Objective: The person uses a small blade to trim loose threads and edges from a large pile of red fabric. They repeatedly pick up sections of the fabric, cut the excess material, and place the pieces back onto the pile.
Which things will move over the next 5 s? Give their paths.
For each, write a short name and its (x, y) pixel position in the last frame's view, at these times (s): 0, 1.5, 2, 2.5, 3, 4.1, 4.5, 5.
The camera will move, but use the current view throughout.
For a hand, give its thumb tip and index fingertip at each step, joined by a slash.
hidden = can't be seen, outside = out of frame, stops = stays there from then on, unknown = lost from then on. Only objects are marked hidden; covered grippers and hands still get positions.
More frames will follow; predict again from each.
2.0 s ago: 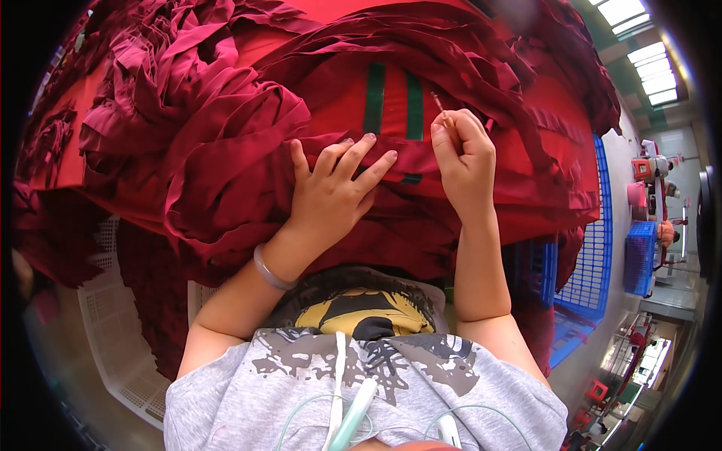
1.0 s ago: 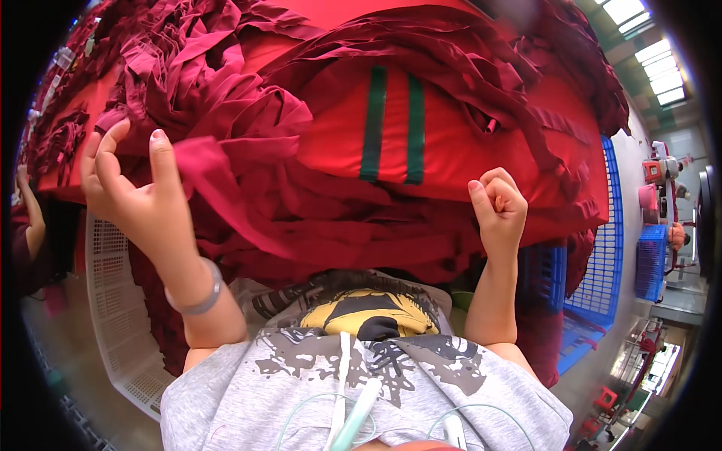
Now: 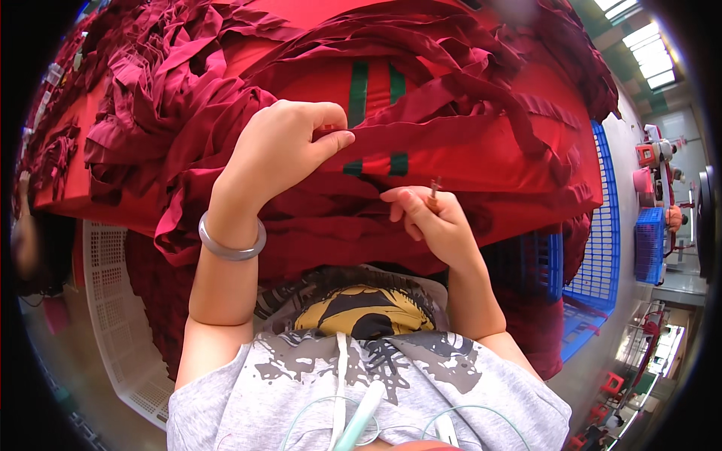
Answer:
small orange-handled seam ripper: (433, 196) (601, 140) (605, 161) (608, 178) (610, 191) (504, 175) (401, 169) (398, 162)
long dark red fabric strip: (389, 130) (429, 154) (424, 114) (424, 161) (408, 163) (418, 164) (410, 160) (409, 160)
left hand: (340, 143)/(328, 135) (359, 179)/(351, 167) (373, 129)/(354, 136) (347, 153)/(321, 149) (321, 143)/(306, 133) (362, 194)/(384, 152) (369, 199)/(387, 156) (373, 198)/(387, 154)
right hand: (405, 192)/(384, 199) (607, 113)/(607, 120) (578, 166)/(573, 167) (638, 165)/(635, 169) (597, 185)/(605, 177) (558, 152)/(567, 149) (408, 196)/(406, 167) (401, 179)/(402, 157)

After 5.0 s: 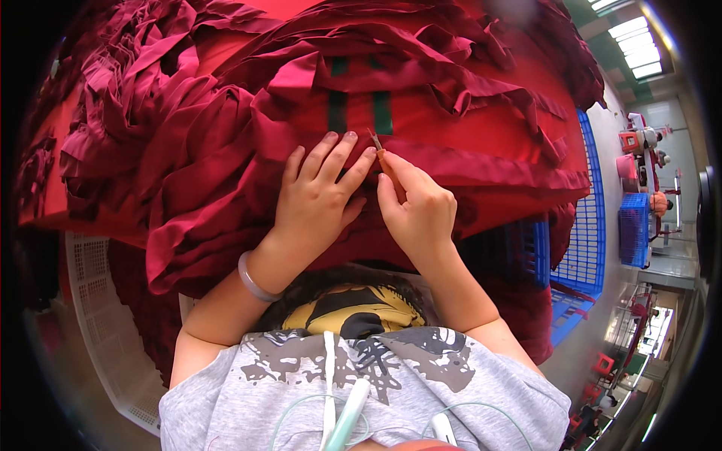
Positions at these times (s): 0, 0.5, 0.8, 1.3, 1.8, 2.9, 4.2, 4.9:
small orange-handled seam ripper: (384, 159) (372, 170) (380, 145) (379, 146) (373, 150) (383, 156) (392, 129) (382, 131)
long dark red fabric strip: (395, 156) (387, 153) (371, 156) (371, 157) (372, 151) stops
left hand: (357, 196)/(372, 151) (358, 192)/(355, 142) (351, 189)/(355, 149) (356, 193)/(363, 155) stops
right hand: (387, 176)/(388, 154) (380, 190)/(377, 167) (381, 168)/(384, 147) (385, 168)/(388, 147) (380, 171)/(380, 148) (397, 161)/(406, 132) (405, 145)/(404, 123) (386, 141)/(397, 133)

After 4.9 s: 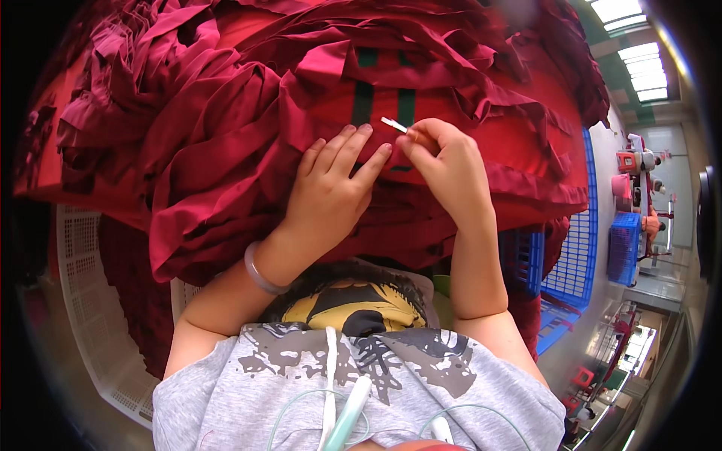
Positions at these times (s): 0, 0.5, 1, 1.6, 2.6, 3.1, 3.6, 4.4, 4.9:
small orange-handled seam ripper: (403, 129) (486, 208) (462, 218) (440, 202) hidden hidden (469, 145) (401, 165) (399, 156)
long dark red fabric strip: (395, 150) (289, 119) hidden hidden hidden hidden hidden hidden hidden
long dark red fabric strip: hidden hidden hidden (421, 133) (405, 157) (418, 162) (412, 161) (401, 156) (403, 155)
left hand: (365, 181)/(385, 149) (244, 190)/(255, 182) (339, 47)/(327, 9) (350, 217)/(381, 149) (333, 122)/(320, 117) (349, 190)/(373, 152) (360, 190)/(380, 147) (364, 190)/(389, 152) (364, 189)/(387, 153)
right hand: (407, 139)/(417, 132) (452, 179)/(475, 202) (426, 196)/(432, 214) (465, 154)/(417, 172) (587, 178)/(590, 188) (568, 184)/(567, 186) (473, 175)/(475, 138) (407, 192)/(406, 167) (402, 186)/(403, 158)

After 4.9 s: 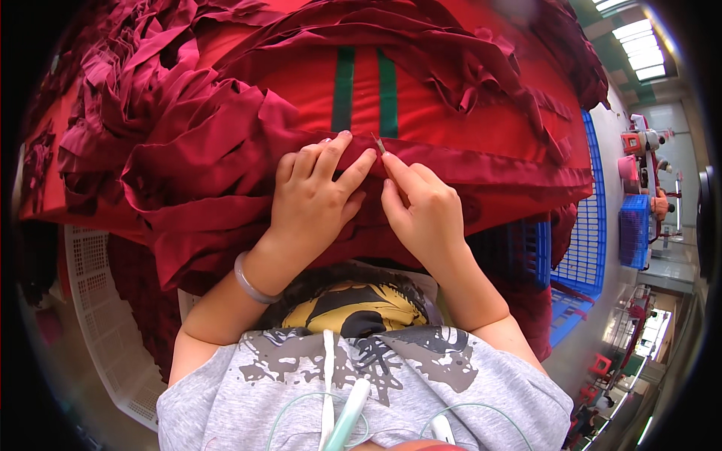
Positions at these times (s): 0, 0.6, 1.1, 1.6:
small orange-handled seam ripper: (385, 156) (375, 160) (392, 143) (379, 151)
long dark red fabric strip: (389, 154) (382, 153) (375, 151) (382, 150)
left hand: (353, 192)/(372, 154) (351, 188)/(359, 148) (348, 186)/(356, 149) (353, 192)/(368, 153)
right hand: (390, 186)/(389, 157) (381, 190)/(379, 162) (388, 165)/(394, 140) (387, 178)/(384, 153)

